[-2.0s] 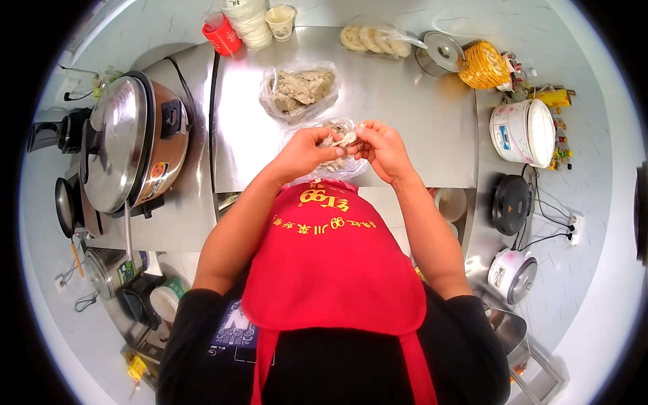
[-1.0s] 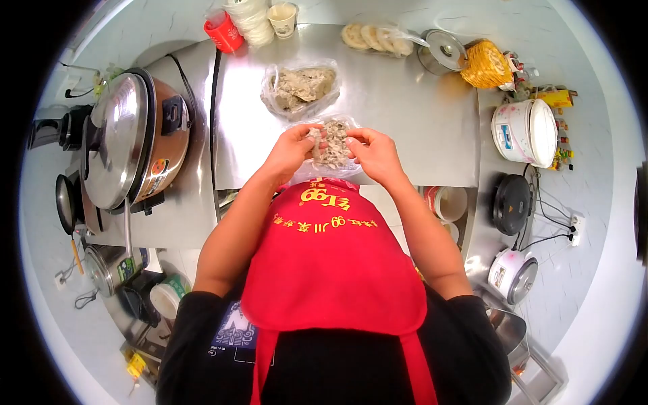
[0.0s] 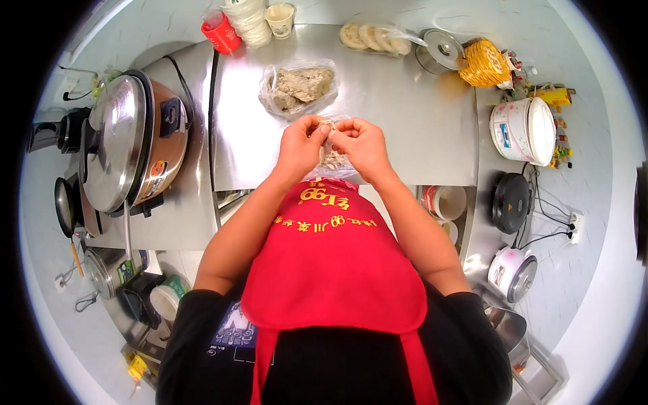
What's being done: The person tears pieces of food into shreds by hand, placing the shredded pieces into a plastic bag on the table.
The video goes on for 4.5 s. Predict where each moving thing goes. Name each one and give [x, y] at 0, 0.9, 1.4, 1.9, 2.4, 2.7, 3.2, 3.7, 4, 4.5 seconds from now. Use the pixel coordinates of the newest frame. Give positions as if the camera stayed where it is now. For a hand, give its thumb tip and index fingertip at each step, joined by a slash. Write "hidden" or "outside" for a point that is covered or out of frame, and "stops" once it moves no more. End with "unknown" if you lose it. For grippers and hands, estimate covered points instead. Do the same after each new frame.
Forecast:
pale piece of cooked meat: [331, 129] [318, 122] [325, 132] [330, 130] hidden hidden hidden hidden hidden hidden
stringy piece of cooked meat: hidden hidden hidden hidden hidden hidden hidden hidden [293, 87] [328, 101]
left hand: [327, 128]/[327, 127] [310, 120]/[310, 112] [322, 132]/[324, 125] [326, 135]/[327, 135] [307, 150]/[301, 132] [288, 154]/[269, 139] [280, 148]/[273, 144] [283, 151]/[270, 142] [278, 148]/[268, 140] [320, 101]/[327, 102]
right hand: [332, 134]/[335, 134] [346, 139]/[347, 138] [338, 141]/[334, 130] [333, 134]/[336, 134] [352, 142]/[350, 136] [324, 149]/[328, 135] [342, 148]/[337, 141] [299, 91]/[302, 84] [296, 93]/[299, 88] [326, 119]/[329, 117]

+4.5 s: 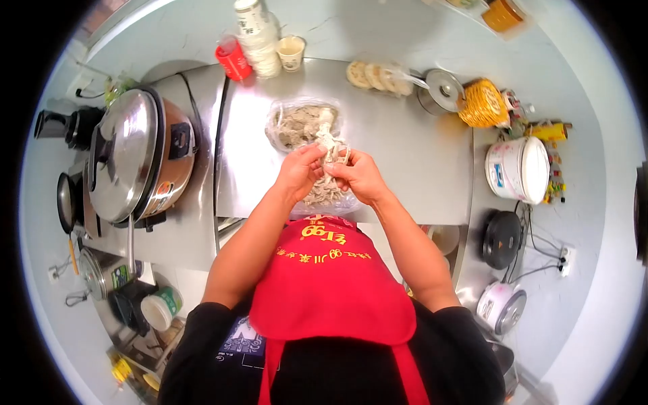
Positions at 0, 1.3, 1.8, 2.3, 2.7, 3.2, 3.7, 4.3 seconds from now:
stringy piece of cooked meat: [330, 148] [353, 175] [338, 173] [326, 175] [327, 182] [327, 183] [328, 185] [314, 181]
left hand: [323, 147]/[329, 147] [298, 121]/[289, 118] [334, 180]/[335, 173] [323, 183]/[321, 179] [325, 186]/[326, 181] [323, 184]/[326, 182] [330, 194]/[330, 188] [315, 191]/[316, 187]
right hand: [327, 166]/[330, 164] [345, 186]/[348, 178] [334, 182]/[334, 171] [331, 182]/[332, 173] [333, 186]/[333, 183] [336, 184]/[336, 182] [335, 189]/[334, 187] [345, 183]/[345, 180]

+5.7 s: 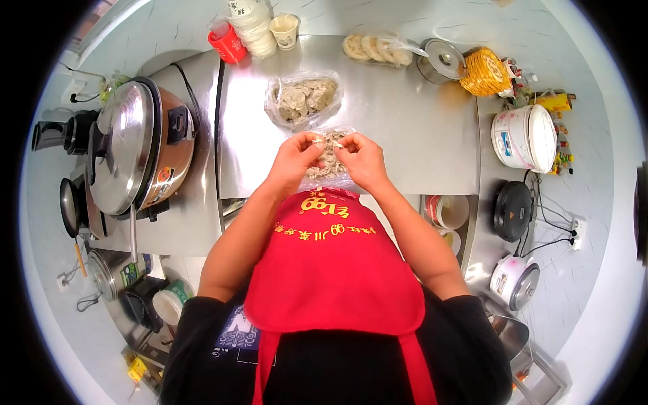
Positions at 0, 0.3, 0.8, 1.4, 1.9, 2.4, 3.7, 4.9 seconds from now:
large chunk of cooked meat: hidden hidden hidden hidden [296, 104] [319, 119] [310, 133] [310, 137]
left hand: [323, 144]/[324, 143] [316, 152]/[319, 143] [291, 154]/[279, 145] [293, 155]/[276, 150] [281, 155]/[268, 145] [320, 134]/[323, 127] [320, 137]/[318, 139] [319, 146]/[320, 145]
right hand: [339, 150]/[342, 147] [347, 151]/[346, 142] [359, 142]/[367, 139] [309, 111]/[313, 93] [295, 114]/[305, 103] [324, 135]/[326, 132] [321, 152]/[320, 148] [325, 142]/[325, 142]

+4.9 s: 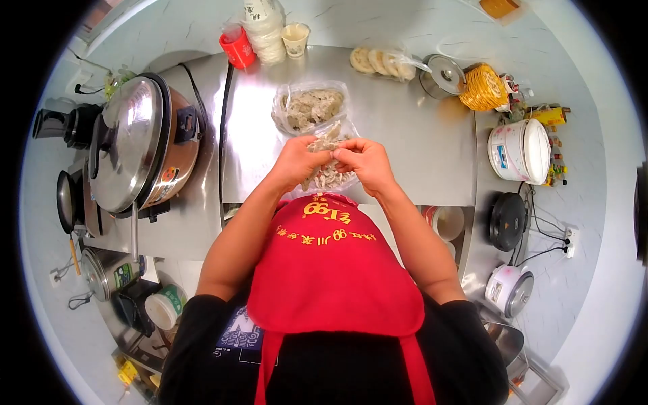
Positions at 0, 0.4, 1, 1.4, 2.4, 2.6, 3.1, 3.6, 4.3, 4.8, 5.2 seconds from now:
large chunk of cooked meat: [323, 145] [323, 150] [319, 151] [329, 146] [325, 143] [322, 145] [322, 147] [306, 151] [316, 150] [320, 154] [307, 154]
left hand: [332, 154]/[332, 153] [333, 156]/[333, 155] [331, 148]/[330, 156] [334, 147]/[333, 150] [338, 144]/[336, 143] [335, 149]/[335, 149] [333, 152]/[331, 145] [319, 145]/[318, 143] [330, 153]/[327, 146] [332, 160]/[331, 153] [322, 149]/[319, 143]
right hand: [338, 151]/[337, 150] [339, 155]/[340, 155] [347, 155]/[348, 156] [336, 144]/[335, 141] [339, 147]/[339, 143] [338, 147]/[339, 145] [340, 151]/[342, 148] [355, 151]/[355, 148] [329, 151]/[329, 150] [337, 155]/[340, 154] [347, 163]/[349, 161]

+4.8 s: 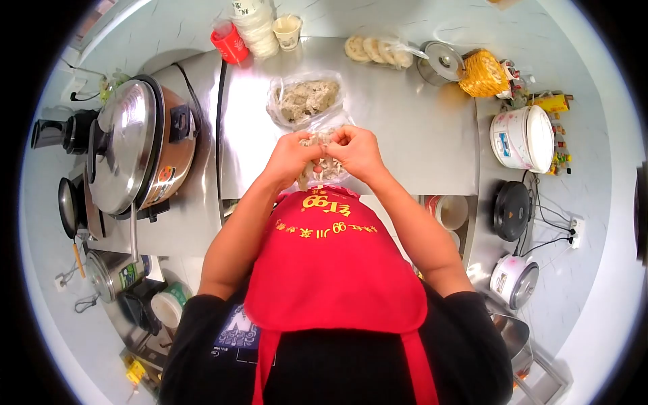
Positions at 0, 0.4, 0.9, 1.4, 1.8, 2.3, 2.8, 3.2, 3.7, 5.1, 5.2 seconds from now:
large chunk of cooked meat: [313, 146] [298, 146] [308, 149] [311, 144] [313, 142] [301, 133] [308, 138] [306, 139] [313, 141] [320, 143] [320, 144]
left hand: [325, 151]/[324, 144] [314, 140]/[310, 135] [312, 131]/[319, 132] [324, 142]/[319, 137] [324, 136]/[324, 135] [305, 123]/[305, 127] [317, 134]/[315, 132] [311, 130]/[309, 129] [322, 140]/[319, 140] [335, 143]/[330, 141] [332, 143]/[327, 142]
right hand: [331, 146]/[334, 145] [342, 154]/[344, 151] [334, 145]/[335, 147] [327, 144]/[327, 150] [328, 139]/[327, 142] [337, 146]/[337, 145] [328, 142]/[329, 140] [335, 142]/[337, 144] stops

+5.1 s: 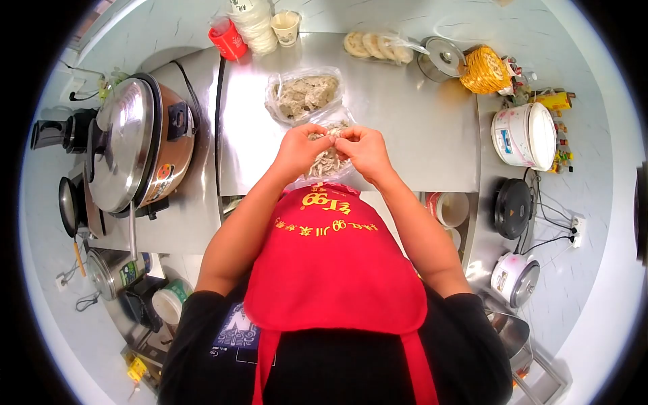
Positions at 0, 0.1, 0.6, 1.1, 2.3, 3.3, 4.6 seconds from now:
large chunk of cooked meat: [318, 140] [319, 140] [305, 136] [331, 141] [323, 134] [313, 135] [306, 120]
left hand: [333, 140]/[328, 138] [330, 139]/[325, 139] [317, 134]/[316, 135] [331, 152]/[329, 145] [321, 136]/[324, 130] [314, 129]/[312, 125] [306, 116]/[304, 109]
right hand: [334, 141]/[335, 142] [334, 142]/[335, 143] [344, 137]/[344, 139] [343, 127]/[343, 129] [330, 132]/[332, 130] [333, 143]/[333, 135] [337, 147]/[335, 145]

